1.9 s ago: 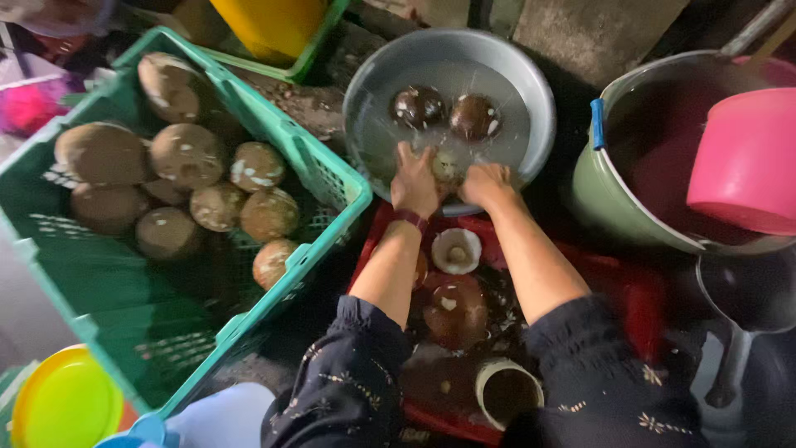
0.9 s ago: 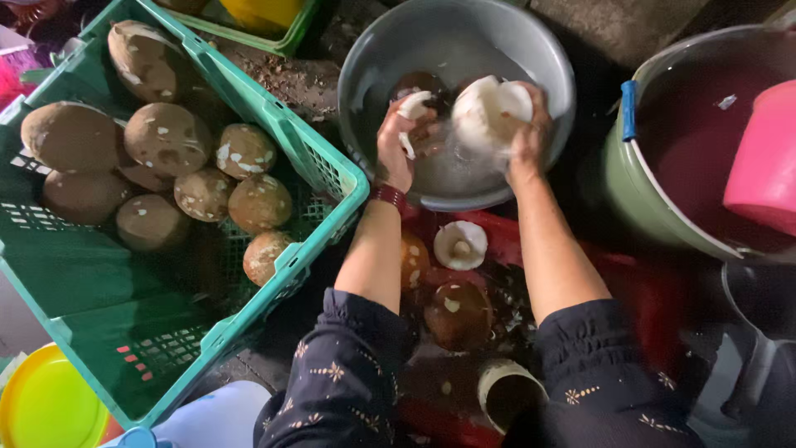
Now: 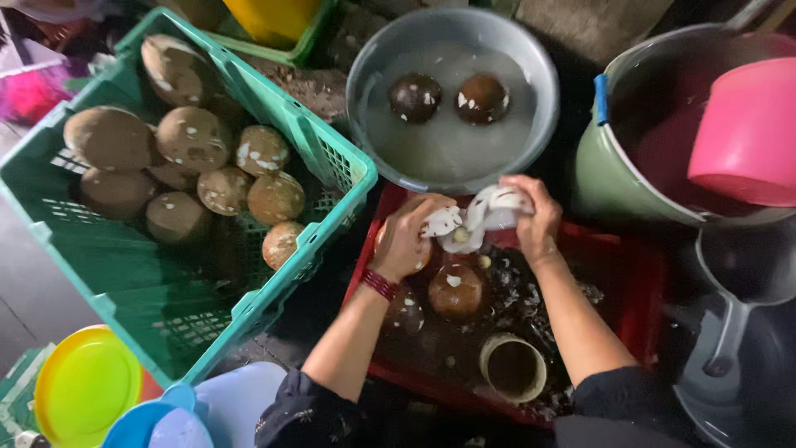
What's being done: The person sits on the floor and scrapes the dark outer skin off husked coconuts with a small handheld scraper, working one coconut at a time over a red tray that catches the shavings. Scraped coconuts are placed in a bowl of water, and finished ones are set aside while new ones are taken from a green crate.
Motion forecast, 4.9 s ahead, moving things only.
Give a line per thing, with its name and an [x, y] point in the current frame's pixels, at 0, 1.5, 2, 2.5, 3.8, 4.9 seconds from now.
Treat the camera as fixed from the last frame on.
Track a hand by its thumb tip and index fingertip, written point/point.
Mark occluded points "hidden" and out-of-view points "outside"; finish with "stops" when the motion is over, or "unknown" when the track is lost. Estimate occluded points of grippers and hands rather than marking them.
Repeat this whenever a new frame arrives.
white coconut flesh pieces: [483, 212] outside [752, 394] stops
brown husked coconut: [456, 290] [456, 290] [464, 284] [474, 301] [522, 362] [514, 353]
large dark knife: hidden [627, 436] [627, 436] [627, 436] [627, 436] [564, 408]
left hand: [419, 230]/[444, 198] [530, 339]/[524, 311] [464, 310]/[484, 263] [488, 328]/[456, 262] [543, 360]/[511, 317] [532, 388]/[497, 310]
right hand: [506, 195]/[508, 179] outside [603, 358]/[592, 345] [570, 377]/[573, 344] [557, 347]/[566, 328] [563, 406]/[581, 390]

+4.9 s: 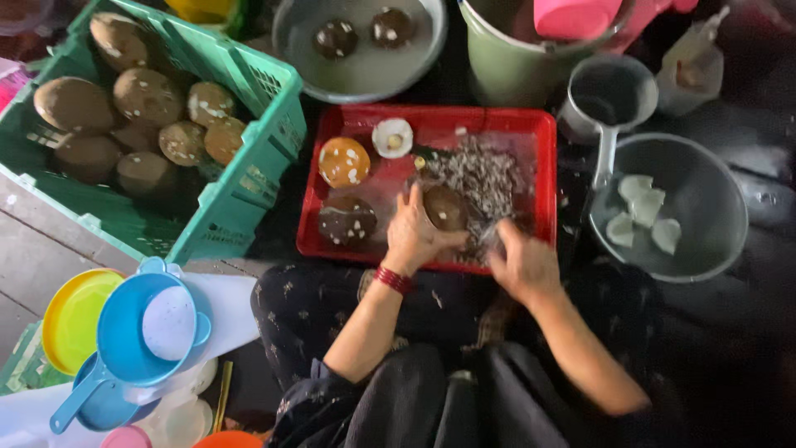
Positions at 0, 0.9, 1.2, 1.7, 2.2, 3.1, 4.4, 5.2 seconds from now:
large dark knife: [465, 209] [464, 198] [471, 206] [496, 164] stops
small metal scraper: hidden hidden hidden hidden hidden [442, 173] [447, 190] [447, 181]
left hand: [465, 239]/[425, 183] [461, 243]/[427, 182] [459, 247]/[434, 186] [461, 238]/[411, 191] [446, 256]/[424, 191] [446, 241]/[421, 194] [451, 256]/[441, 196] [454, 247]/[437, 194]
right hand: [490, 247]/[504, 233] [484, 242]/[498, 225] [485, 241]/[498, 218] [498, 220]/[495, 206] [490, 217]/[490, 194] [442, 196]/[432, 193] [457, 191]/[449, 193] [450, 193]/[442, 191]

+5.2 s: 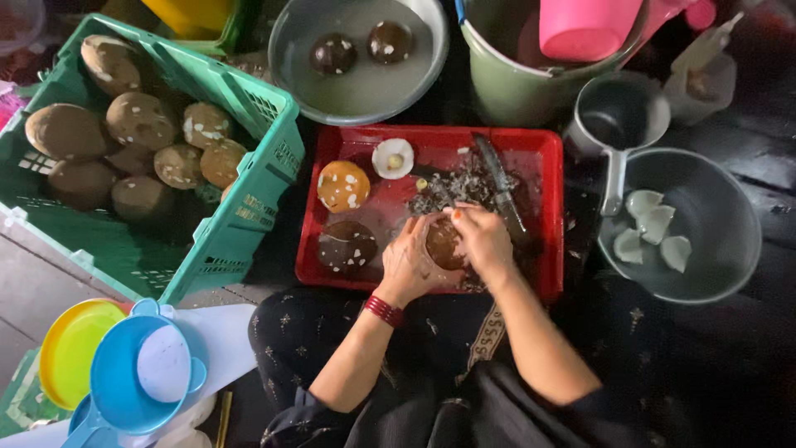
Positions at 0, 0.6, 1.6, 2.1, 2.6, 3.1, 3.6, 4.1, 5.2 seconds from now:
small metal scraper: [449, 205] [456, 204] [444, 208] [437, 218] [444, 214] [450, 210] [456, 207] hidden hidden
left hand: [457, 274]/[439, 219] [451, 271]/[443, 209] [459, 271]/[444, 216] [459, 258]/[445, 212] [457, 271]/[446, 219] [456, 275]/[452, 218] [461, 275]/[438, 215] [463, 272]/[447, 215] [460, 264]/[440, 212]
right hand: [452, 219]/[444, 215] [470, 219]/[461, 213] [450, 231]/[449, 224] [452, 228]/[453, 216] [454, 213]/[447, 214] [465, 204]/[455, 217] [457, 210]/[450, 207] [458, 219]/[457, 215] [453, 230]/[451, 220]

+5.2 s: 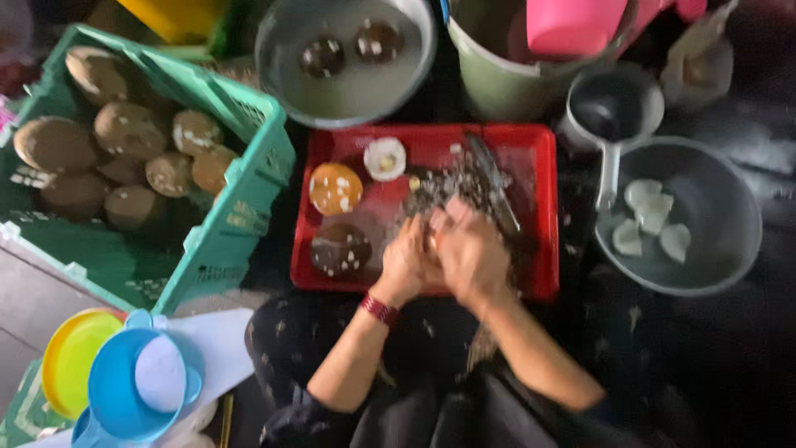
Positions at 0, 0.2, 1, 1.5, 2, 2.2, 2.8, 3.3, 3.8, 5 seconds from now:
brown husked coconut: [434, 241] [448, 243] [440, 238] [453, 241] [452, 240] [433, 241] [449, 240] [440, 237] [446, 241] [436, 241]
right hand: [448, 230]/[445, 220] [456, 206]/[452, 205] [454, 212]/[444, 205] [455, 203]/[446, 202] [465, 212]/[453, 199] [441, 244]/[439, 226] [457, 210]/[448, 209] [455, 214]/[445, 211] [448, 208]/[442, 207] [448, 218]/[446, 212]

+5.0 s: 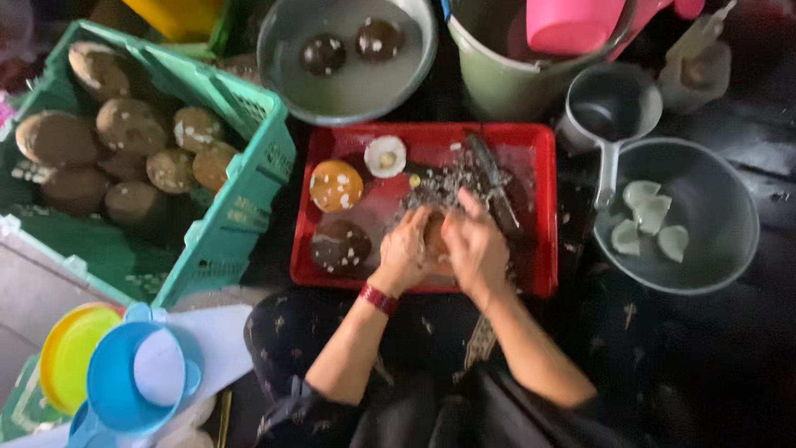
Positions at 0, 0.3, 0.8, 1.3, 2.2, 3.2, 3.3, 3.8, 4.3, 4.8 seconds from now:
brown husked coconut: [437, 239] [431, 244] [436, 245] [431, 246] [442, 239] [443, 234] [446, 235] [453, 238] [440, 246] [451, 238]
small metal scraper: hidden [434, 222] [427, 212] [425, 231] hidden [475, 204] [480, 204] [477, 206] [474, 209] [472, 211]
left hand: [451, 256]/[440, 209] [455, 262]/[438, 208] [452, 259]/[444, 212] [460, 257]/[448, 203] [463, 264]/[446, 209] [454, 269]/[437, 207] [459, 271]/[436, 204] [458, 269]/[443, 216] [466, 264]/[450, 226] [467, 268]/[448, 209]
right hand: [449, 216]/[447, 210] [448, 227]/[447, 215] [453, 229]/[453, 217] [452, 234]/[453, 223] [452, 218]/[452, 211] [481, 205]/[472, 207] [484, 208]/[475, 209] [463, 207]/[451, 207] [460, 218]/[457, 206] [468, 220]/[463, 215]

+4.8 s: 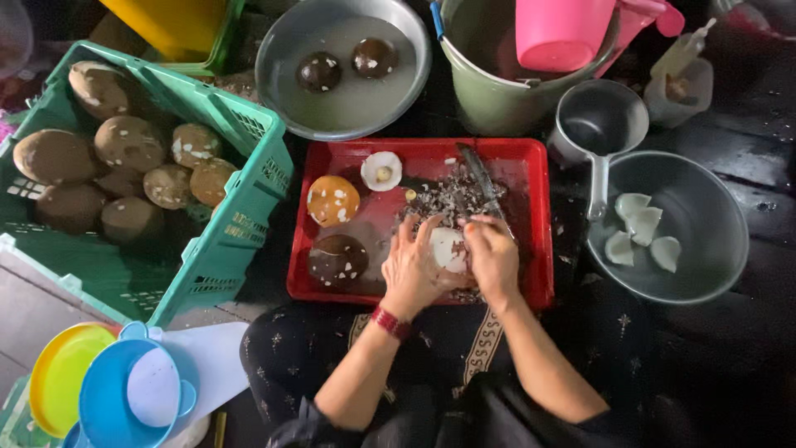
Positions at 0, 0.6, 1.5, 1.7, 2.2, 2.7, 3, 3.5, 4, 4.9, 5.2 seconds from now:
brown husked coconut: [445, 250] [449, 254] [446, 246] [443, 245] [444, 248] [447, 246] [448, 246] [430, 253] [435, 246] [428, 254] [441, 250]
small metal scraper: [465, 224] [472, 214] [482, 198] [484, 207] [477, 212] [485, 208] [472, 209] [478, 208] [451, 229] hidden hidden
left hand: [462, 279]/[442, 222] [462, 278]/[440, 235] [454, 269]/[443, 222] [459, 273]/[446, 235] [460, 275]/[447, 241] [466, 271]/[440, 218] [459, 270]/[438, 224] [433, 282]/[427, 228] [452, 270]/[414, 221] [455, 268]/[434, 226] [451, 282]/[437, 221]
right hand: [462, 233]/[457, 227] [456, 236]/[458, 226] [476, 212]/[467, 208] [485, 219]/[474, 217] [481, 225]/[472, 225] [483, 220]/[470, 217] [467, 225]/[459, 227] [478, 217]/[472, 216] [459, 236]/[457, 238] [442, 234]/[443, 221] [465, 216]/[452, 222]

